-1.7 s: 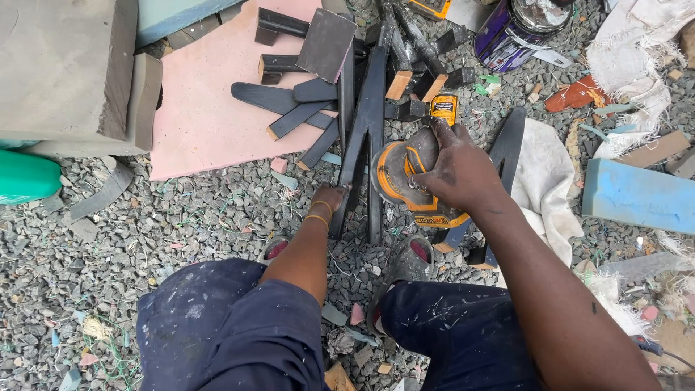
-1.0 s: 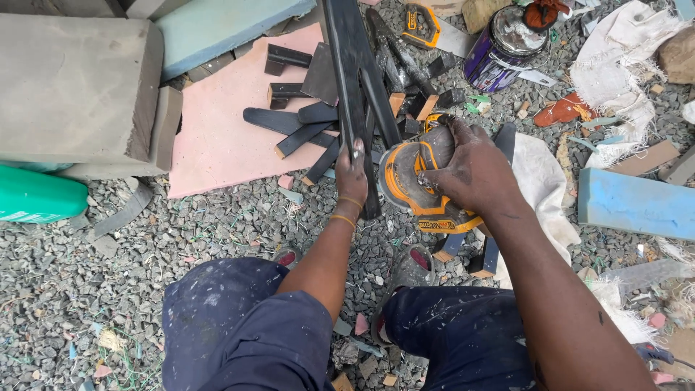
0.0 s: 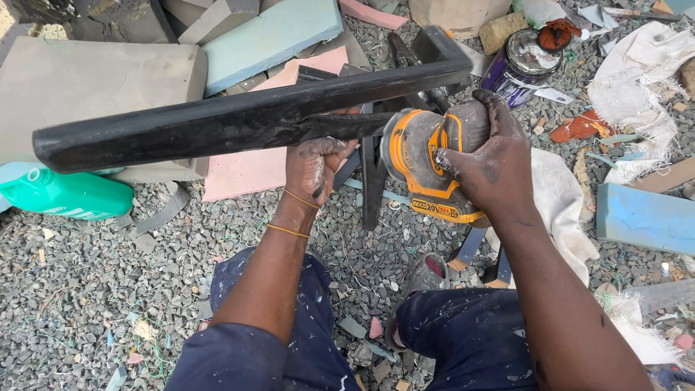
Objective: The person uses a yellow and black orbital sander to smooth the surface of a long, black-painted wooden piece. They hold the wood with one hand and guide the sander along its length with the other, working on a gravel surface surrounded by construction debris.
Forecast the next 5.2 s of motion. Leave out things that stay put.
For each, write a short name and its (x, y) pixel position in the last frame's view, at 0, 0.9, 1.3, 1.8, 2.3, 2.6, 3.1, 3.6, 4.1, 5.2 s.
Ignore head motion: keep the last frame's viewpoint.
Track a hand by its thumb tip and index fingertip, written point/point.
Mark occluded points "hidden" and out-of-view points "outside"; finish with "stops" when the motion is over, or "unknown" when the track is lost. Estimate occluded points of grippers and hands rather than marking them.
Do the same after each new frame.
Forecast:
yellow and black orbital sander: (434, 157) (443, 154) (431, 158) (422, 162) (448, 161) (446, 158) (419, 166) (418, 165) (449, 166) (435, 171)
black V-shaped wooden leg: (255, 117) (278, 98) (296, 102) (310, 84) (278, 85) (276, 82) (311, 82) (307, 77) (282, 79) (275, 84)
left hand: (341, 146)/(327, 110) (307, 114)/(344, 93) (327, 122)/(367, 109) (319, 120)/(371, 148) (286, 108)/(343, 90) (286, 108)/(343, 92) (311, 121)/(364, 108) (300, 117)/(362, 100) (260, 97)/(323, 76) (246, 102)/(301, 91)
right hand: (437, 150)/(476, 94) (464, 146)/(501, 90) (454, 156)/(486, 90) (446, 159)/(481, 92) (462, 152)/(503, 105) (456, 152)/(499, 103) (426, 155)/(476, 100) (428, 154)/(472, 103) (461, 152)/(495, 115) (444, 163)/(483, 124)

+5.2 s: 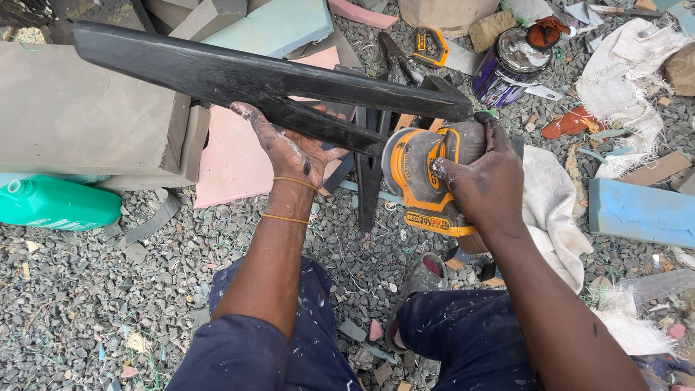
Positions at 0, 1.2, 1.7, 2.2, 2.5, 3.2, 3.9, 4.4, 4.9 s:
yellow and black orbital sander: (430, 172) (407, 196) (401, 184) (401, 183) (404, 178) (406, 186) (417, 180) (413, 198) (403, 199)
black V-shaped wooden leg: (266, 87) (361, 162) (364, 153) (365, 152) (361, 131) (362, 161) (375, 153) (343, 104) (360, 119)
left hand: (237, 106)/(293, 94) (352, 152)/(353, 176) (350, 227)/(346, 239) (349, 238)/(359, 243) (337, 195)/(343, 197) (344, 223)/(347, 233) (367, 170)/(356, 182) (334, 128)/(331, 129) (359, 126)/(350, 122)
right hand: (439, 164)/(477, 124) (409, 197)/(434, 200) (404, 187)/(426, 150) (407, 184)/(424, 148) (409, 178)/(426, 138) (408, 191)/(421, 153) (420, 186)/(434, 139) (420, 227)/(431, 155) (414, 226)/(413, 162)

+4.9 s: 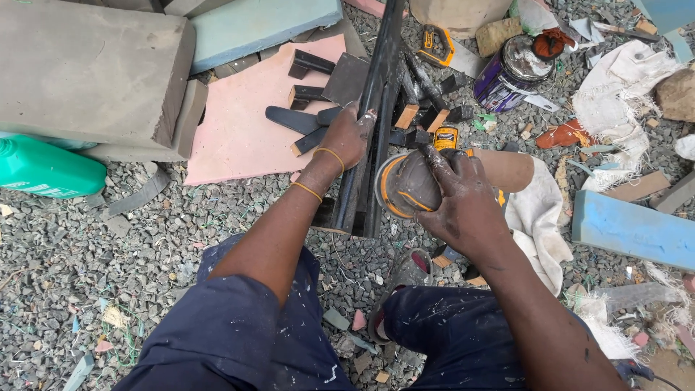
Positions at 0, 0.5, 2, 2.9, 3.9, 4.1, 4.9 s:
yellow and black orbital sander: (415, 185) (410, 178) (405, 172) (453, 140) (410, 178) (389, 204) (414, 176)
black V-shaped wooden leg: (375, 103) (371, 99) (376, 116) (410, 115) (394, 112) (376, 110) (363, 101)
left hand: (375, 109)/(363, 106) (384, 105)/(390, 108) (391, 98)/(400, 102) (407, 118)/(417, 118) (402, 113)/(412, 116) (391, 100)/(403, 102) (377, 92)/(389, 96)
right hand: (423, 212)/(429, 149) (411, 205)/(423, 139) (406, 203)/(413, 137) (458, 167)/(484, 96) (412, 210)/(412, 144) (391, 237)/(383, 185) (415, 204)/(441, 141)

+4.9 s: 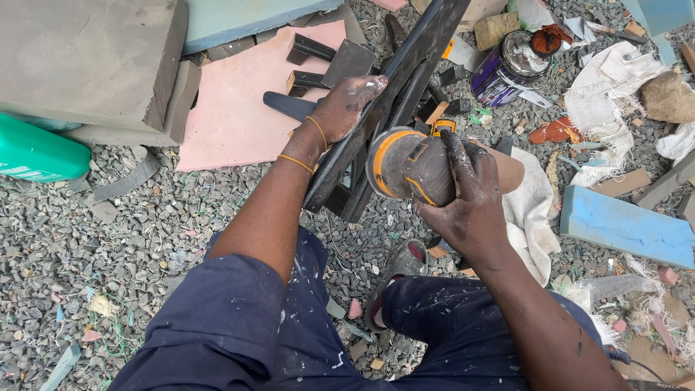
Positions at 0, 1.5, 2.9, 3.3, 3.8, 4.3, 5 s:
yellow and black orbital sander: (418, 168) (415, 166) (432, 165) (437, 156) (453, 179) (510, 209) (506, 178)
black V-shaped wooden leg: (396, 87) (400, 90) (399, 154) (384, 230) stops
black V-shaped wooden leg: (502, 150) (502, 150) (502, 150) (502, 150) (502, 150) (502, 150) (586, 136)
left hand: (379, 81)/(390, 85) (380, 86)/(390, 92) (379, 164)/(377, 171) (359, 196)/(354, 203) (437, 231)/(430, 234) (457, 243)/(445, 237) (426, 200)/(428, 200)
right hand: (417, 197)/(447, 133) (417, 197)/(438, 133) (439, 177)/(459, 125) (441, 166)/(461, 118) (454, 195)/(462, 149) (512, 225)/(538, 178) (509, 192)/(544, 134)

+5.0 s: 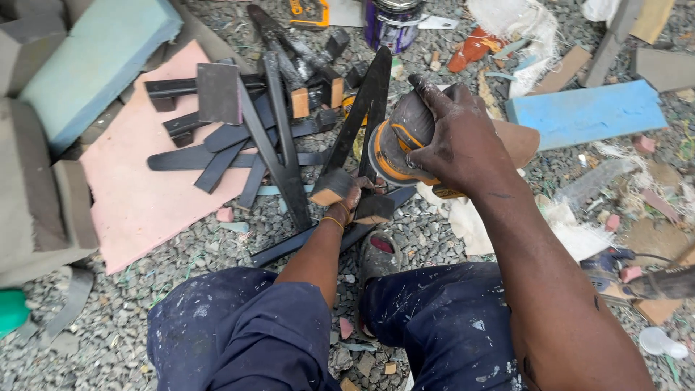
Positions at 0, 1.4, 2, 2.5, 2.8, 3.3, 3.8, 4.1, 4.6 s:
yellow and black orbital sander: (406, 143) (281, 184) (278, 172) (282, 175) (259, 174) (262, 196) (266, 158) (271, 175) (296, 190)
black V-shaped wooden leg: (364, 119) (215, 195) (265, 187) (196, 182) (112, 164) (115, 160) (146, 174) (170, 164) (254, 189)
left hand: (372, 178)/(376, 175) (223, 253)/(254, 226) (312, 225)/(314, 225) (242, 210)/(243, 215) (174, 166)/(174, 173) (196, 150)/(204, 165) (218, 163)/(221, 185) (224, 157)/(230, 186) (252, 184)/(256, 192)
right hand: (415, 157)/(424, 80) (291, 193)/(277, 127) (291, 180)/(270, 124) (293, 181)/(278, 122) (274, 193)/(254, 130) (287, 220)/(249, 141) (285, 183)/(262, 98) (297, 199)/(261, 116) (315, 202)/(287, 127)

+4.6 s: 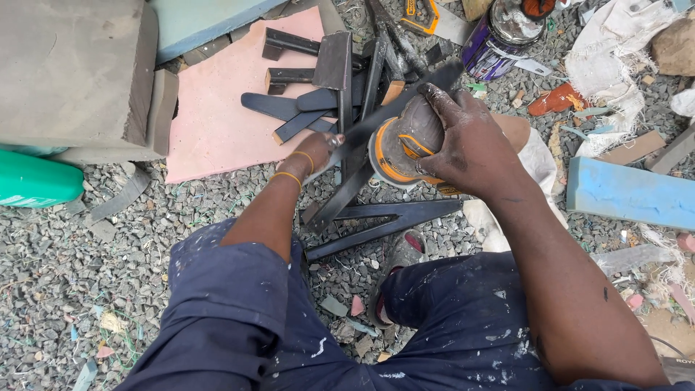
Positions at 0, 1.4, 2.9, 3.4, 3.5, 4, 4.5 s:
yellow and black orbital sander: (410, 147) (491, 178) (407, 156) (424, 138) (427, 132) (421, 144) (394, 140)
black V-shaped wooden leg: (393, 217) (422, 240) (529, 147) stops
black V-shaped wooden leg: (367, 136) (446, 192) (578, 178) stops
black V-shaped wooden leg: (356, 114) (356, 114) (368, 129) (383, 79) (383, 73) (284, 112) (316, 118)
dark square sandpaper sheet: (332, 61) (332, 61) (332, 61) (342, 53) (339, 52) (299, 117) (298, 126)
left hand: (341, 138)/(337, 148) (424, 200)/(433, 206) (360, 170)/(348, 167) (382, 131)/(357, 103) (368, 115)/(354, 82) (229, 67)/(266, 82) (285, 61)/(313, 70)
right hand: (424, 163)/(427, 88) (496, 178)/(521, 132) (410, 152)/(433, 122) (427, 135)/(461, 96) (431, 129)/(469, 89) (424, 138)/(454, 99) (413, 134)/(425, 102)

